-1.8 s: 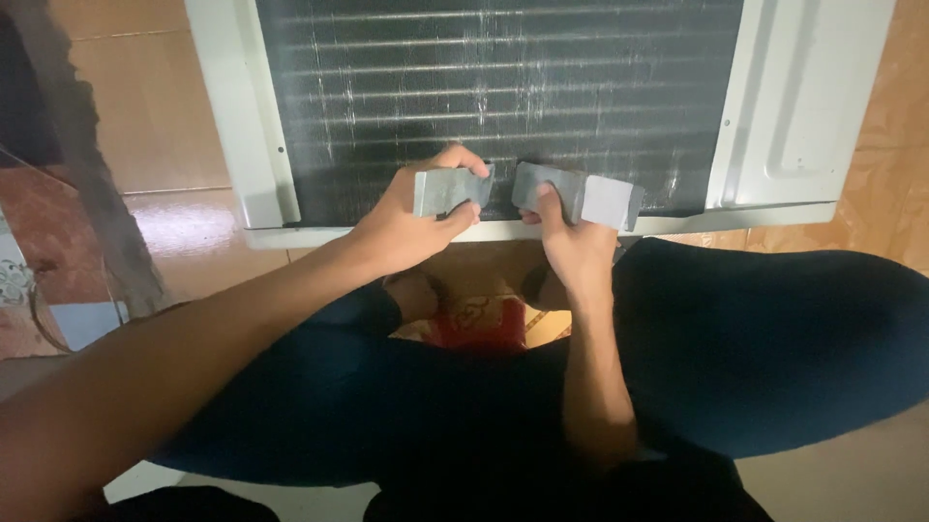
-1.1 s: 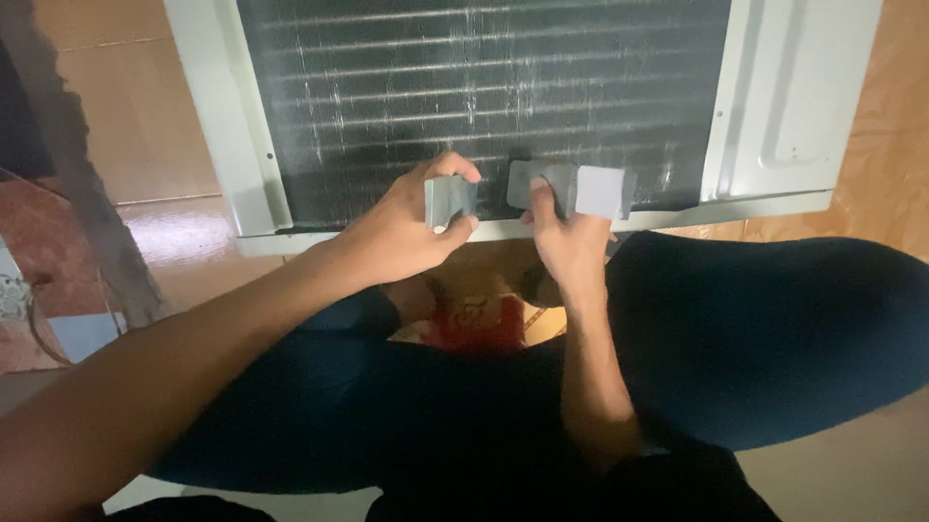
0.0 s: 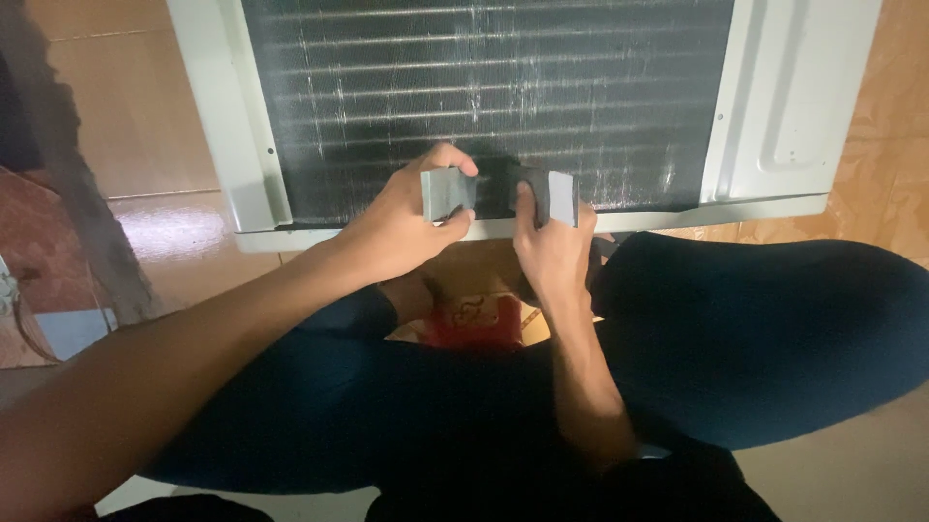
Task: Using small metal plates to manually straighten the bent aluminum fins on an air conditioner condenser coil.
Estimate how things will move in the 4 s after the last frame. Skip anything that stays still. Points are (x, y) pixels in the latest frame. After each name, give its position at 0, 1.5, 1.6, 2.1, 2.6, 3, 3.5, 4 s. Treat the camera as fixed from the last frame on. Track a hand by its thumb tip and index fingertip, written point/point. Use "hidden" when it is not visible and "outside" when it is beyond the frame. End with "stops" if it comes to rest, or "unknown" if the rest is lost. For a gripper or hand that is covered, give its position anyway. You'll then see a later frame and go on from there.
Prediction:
plain gray metal plate: (447, 193) (427, 162) (430, 166) (434, 183) (436, 183) (433, 177) (426, 175) (427, 171)
metal plate with white label: (549, 197) (630, 210) (610, 205) (539, 192) (513, 191) (514, 190) (514, 188) (507, 189)
left hand: (465, 211)/(473, 166) (449, 174)/(467, 132) (450, 185)/(467, 141) (450, 199)/(460, 157) (457, 198)/(463, 153) (452, 199)/(453, 156) stops
right hand: (528, 185)/(526, 204) (592, 182)/(602, 141) (569, 180)/(578, 142) (505, 191)/(501, 159) (490, 193)/(483, 165) (488, 191)/(483, 164) (484, 191)/(482, 161) (481, 192)/(475, 155)

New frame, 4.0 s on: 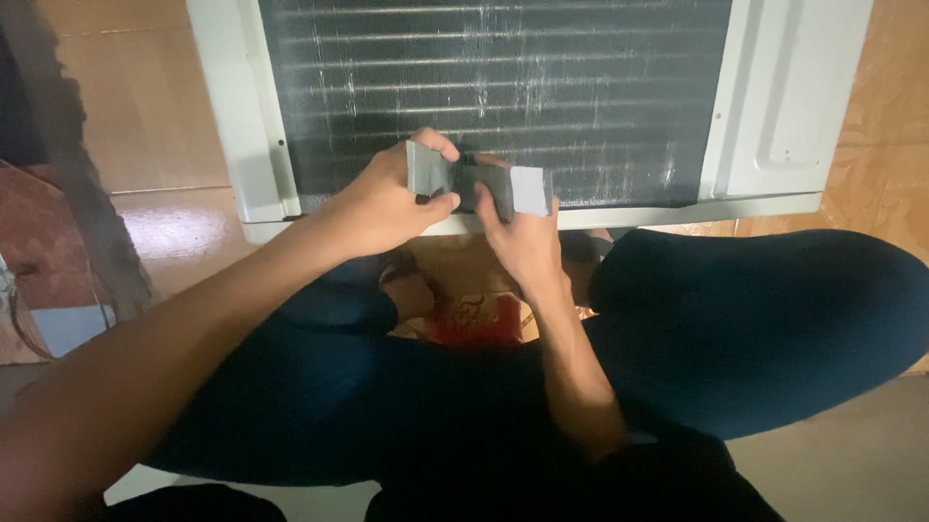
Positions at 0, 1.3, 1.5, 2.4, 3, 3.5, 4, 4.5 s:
plain gray metal plate: (430, 171) (433, 174) (433, 175) (425, 160) (430, 155) (434, 152) (429, 150) (424, 142)
metal plate with white label: (507, 190) (515, 174) (522, 174) (516, 169) (500, 132) (520, 151) (527, 155) (626, 144)
left hand: (449, 198)/(453, 155) (451, 197)/(456, 163) (451, 198)/(456, 163) (452, 174)/(456, 160) (459, 175)/(464, 160) (454, 174)/(464, 156) (446, 165)/(462, 148) (437, 157)/(460, 145)
right hand: (481, 193)/(477, 157) (490, 184)/(493, 152) (494, 183)/(490, 159) (490, 166)/(497, 176) (477, 151)/(500, 193) (488, 163)/(492, 188) (501, 172)/(519, 138) (578, 145)/(604, 114)

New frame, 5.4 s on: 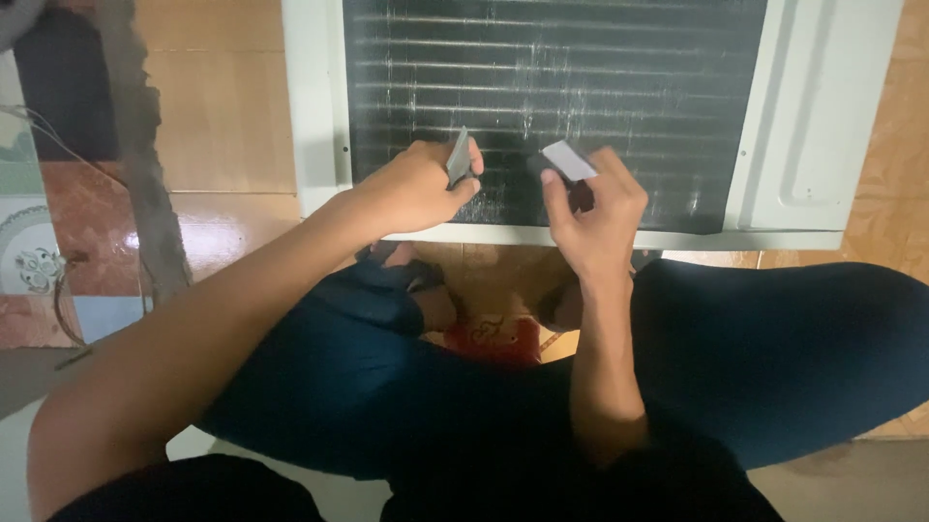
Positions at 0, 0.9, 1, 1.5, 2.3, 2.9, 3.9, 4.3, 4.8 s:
plain gray metal plate: (459, 157) (455, 153) (456, 152) (436, 139) (440, 146) (440, 144) (433, 134) (409, 112) (398, 106)
metal plate with white label: (560, 164) (541, 180) (536, 176) (566, 185) (508, 192) (506, 189) (509, 179) (506, 184) (485, 182)
left hand: (470, 180)/(474, 178) (475, 179)/(470, 172) (476, 175)/(471, 171) (453, 154)/(463, 148) (453, 168)/(462, 145) (450, 161)/(459, 140) (448, 152)/(454, 131) (430, 135)/(435, 103) (419, 129)/(427, 99)
right hand: (546, 167)/(553, 183) (530, 176)/(550, 187) (532, 178)/(552, 189) (552, 190)/(542, 164) (488, 203)/(496, 181) (488, 195)/(495, 180) (492, 188)/(504, 167) (487, 193)/(498, 168) (479, 192)/(464, 151)

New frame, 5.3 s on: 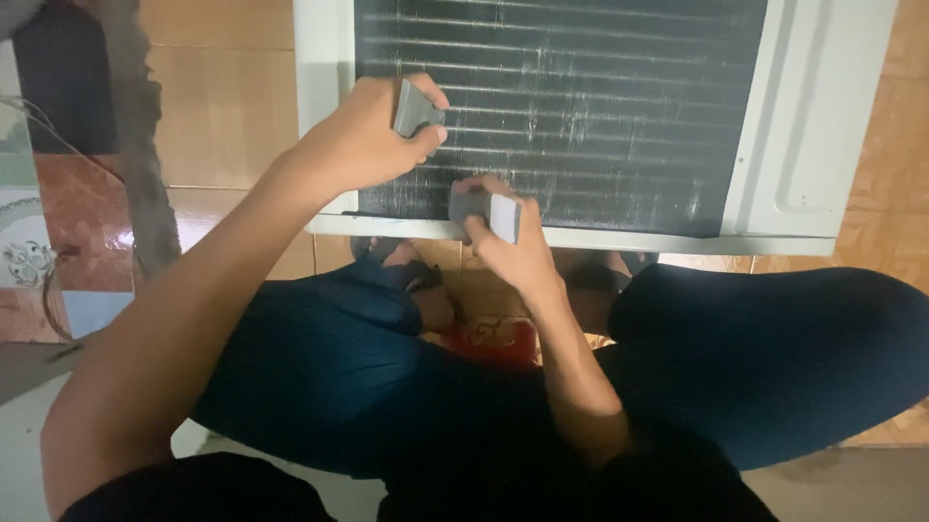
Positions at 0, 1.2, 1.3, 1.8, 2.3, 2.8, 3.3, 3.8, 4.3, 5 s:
plain gray metal plate: (418, 112) (489, 109) stops
metal plate with white label: (488, 215) (599, 152) (593, 149) (583, 148) (542, 162) (579, 157) (573, 166) (569, 166) (551, 165) (570, 157)
left hand: (433, 133)/(444, 109) (510, 115)/(515, 94) (507, 116)/(515, 99) (509, 116)/(512, 86) (509, 117)/(514, 87) (504, 117)/(510, 92) stops
right hand: (478, 223)/(458, 188) (583, 150)/(591, 126) (579, 144)/(583, 122) (569, 138)/(578, 115) (540, 161)/(527, 132) (566, 148)/(567, 132) (555, 153)/(558, 141) (553, 151)/(556, 140) (543, 157)/(536, 140) (549, 140)/(553, 134)

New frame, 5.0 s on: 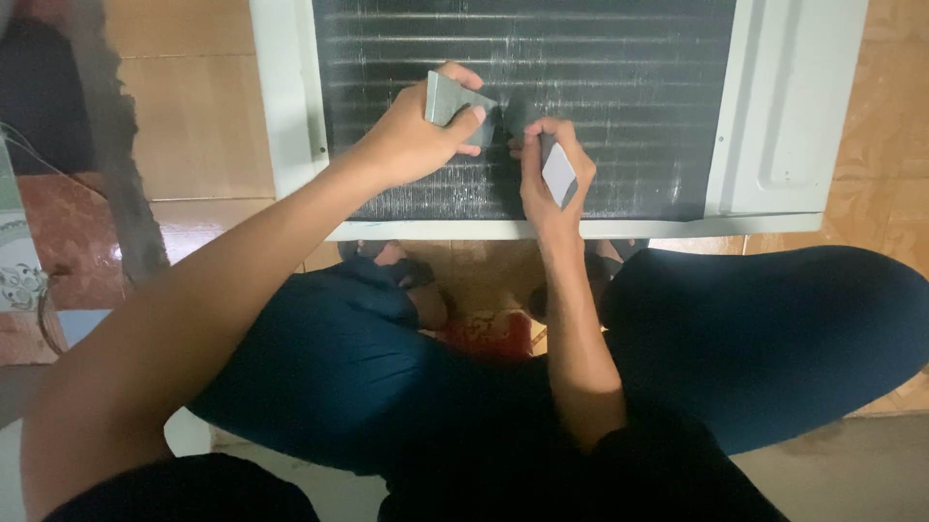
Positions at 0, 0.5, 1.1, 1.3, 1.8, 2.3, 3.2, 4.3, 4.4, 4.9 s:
plain gray metal plate: (457, 106) (456, 104) (458, 104) (458, 101) (459, 101) (461, 99) (459, 97) (445, 88) (437, 85) (398, 32)
metal plate with white label: (547, 152) (518, 162) (570, 153) (545, 156) (545, 156) (547, 158) (522, 142) (558, 102) (544, 88) outside
left hand: (477, 115)/(481, 87) (478, 113)/(481, 86) (475, 108)/(481, 81) (476, 109)/(482, 79) (475, 107)/(482, 78) (478, 107)/(482, 77) (480, 107)/(484, 78) (472, 100)/(456, 81) (464, 97)/(446, 83) (418, 44)/(408, 10)
right hand: (526, 135)/(528, 129) (517, 151)/(501, 141) (550, 142)/(556, 132) (530, 144)/(529, 139) (532, 145)/(529, 142) (532, 143)/(529, 140) (521, 134)/(513, 123) (550, 95)/(580, 59) (539, 76)/(560, 41) outside

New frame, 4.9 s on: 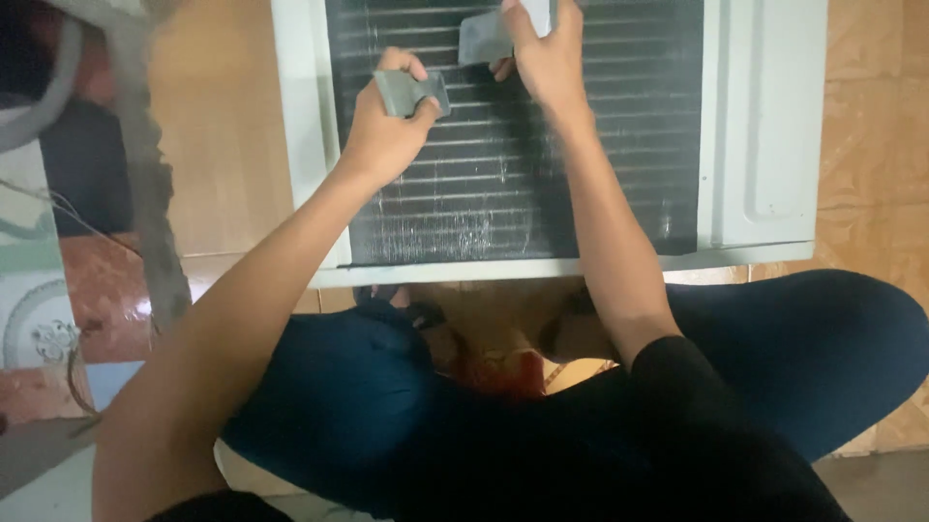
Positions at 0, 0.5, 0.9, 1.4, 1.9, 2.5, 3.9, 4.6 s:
plain gray metal plate: (412, 94) (407, 25) (385, 57) (391, 63) (393, 62) (394, 61) (392, 77) (389, 71)
metal plate with white label: (505, 29) (516, 65) (512, 51) (515, 49) (508, 55) (500, 64) (523, 76) (495, 84)
left hand: (429, 103)/(420, 77) (415, 45)/(426, 12) (395, 66)/(396, 35) (403, 74)/(400, 44) (406, 71)/(403, 42) (406, 74)/(404, 42) (413, 63)/(410, 71) (398, 58)/(409, 67)
right hand: (511, 7)/(510, 1) (520, 60)/(505, 30) (496, 71)/(480, 41) (490, 59)/(483, 31) (484, 61)/(481, 37) (482, 65)/(483, 44) (514, 117)/(498, 96) (484, 135)/(489, 97)

